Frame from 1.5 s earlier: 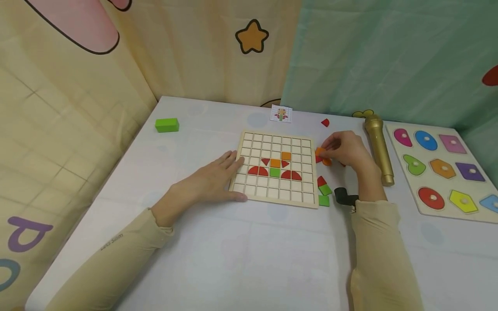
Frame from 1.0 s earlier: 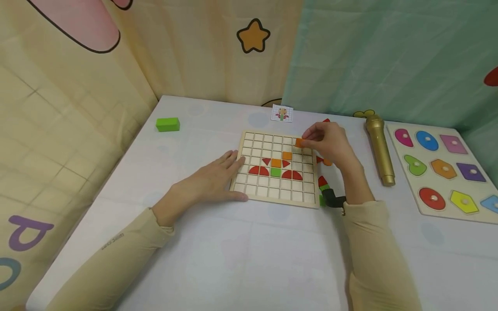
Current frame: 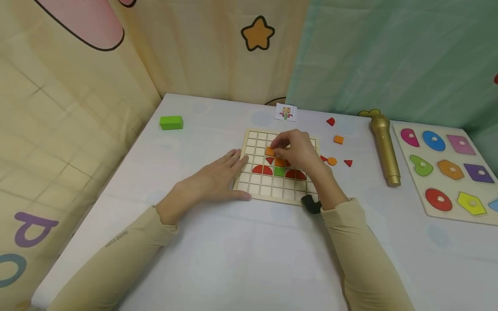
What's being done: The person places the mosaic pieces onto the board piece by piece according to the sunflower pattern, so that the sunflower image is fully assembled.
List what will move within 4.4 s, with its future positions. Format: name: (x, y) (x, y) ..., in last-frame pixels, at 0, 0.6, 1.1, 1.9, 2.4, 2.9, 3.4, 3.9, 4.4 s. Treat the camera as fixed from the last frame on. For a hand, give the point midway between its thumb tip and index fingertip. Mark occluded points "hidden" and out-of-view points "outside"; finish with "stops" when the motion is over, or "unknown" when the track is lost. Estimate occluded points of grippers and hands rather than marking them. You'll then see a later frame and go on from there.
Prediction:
orange round tile: (332, 162) (332, 162) (332, 162) (333, 160) (326, 152) (290, 149) (281, 153) stops
right hand: (271, 149) (277, 148) (325, 149) (332, 161) (326, 150) (292, 146) (282, 151) (290, 145) (334, 133)

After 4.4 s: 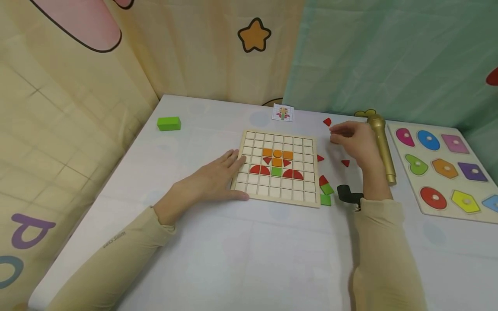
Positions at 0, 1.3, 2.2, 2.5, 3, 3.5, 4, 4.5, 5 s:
red triangle tile: (345, 162) (341, 161) (293, 143) (289, 144) stops
right hand: (330, 133) (339, 163) (291, 142) (288, 142) (287, 143) (288, 143) (291, 142) (319, 146) (319, 159)

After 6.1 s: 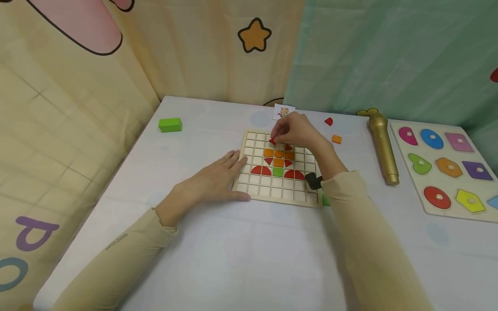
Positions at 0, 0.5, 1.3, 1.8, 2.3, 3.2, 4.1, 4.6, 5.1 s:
orange square tile: (337, 139) (337, 139) (335, 139) (334, 139) (315, 134) (280, 145) stops
right hand: (272, 139) (268, 143) (320, 130) (336, 140) (313, 135) (280, 145) (269, 144) (306, 125) (326, 120)

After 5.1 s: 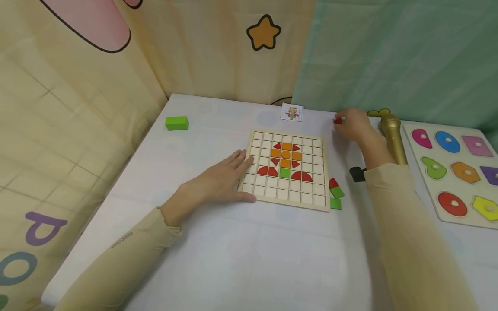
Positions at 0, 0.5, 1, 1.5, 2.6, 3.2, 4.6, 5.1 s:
red quarter-circle tile: (338, 121) (336, 130) (337, 139) (316, 162) (295, 184) stops
green square tile: (337, 192) (337, 192) (337, 192) (337, 192) hidden hidden (306, 181) (284, 181)
right hand: (336, 121) (333, 131) (334, 140) (315, 160) (295, 186) (319, 187) (301, 184) (279, 185)

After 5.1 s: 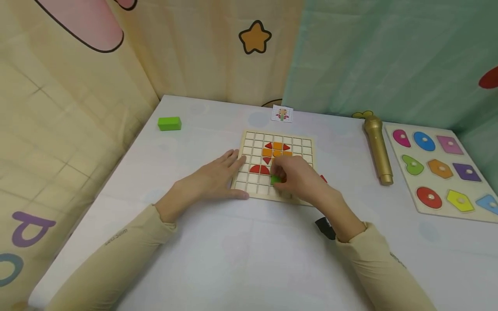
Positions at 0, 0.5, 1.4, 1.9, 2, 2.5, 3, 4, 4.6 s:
green square tile: (324, 199) (324, 199) (324, 199) (325, 199) (326, 198) (302, 187) (277, 190) stops
right hand: (271, 182) (275, 182) (325, 195) (325, 202) (326, 201) (302, 192) (279, 194) (307, 176) (320, 182)

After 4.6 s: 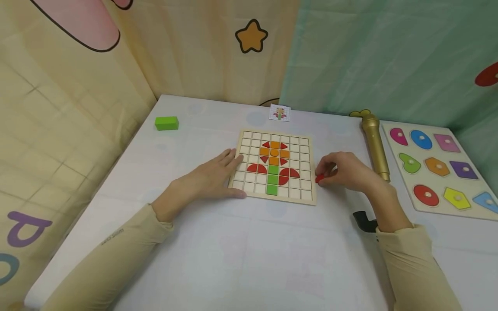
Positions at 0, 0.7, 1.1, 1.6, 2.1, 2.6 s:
red quarter-circle tile: (320, 178) (318, 171) (301, 168) (267, 170) (261, 176) (261, 178)
right hand: (317, 181) (313, 175) (296, 171) (265, 170) (258, 175) (258, 181)

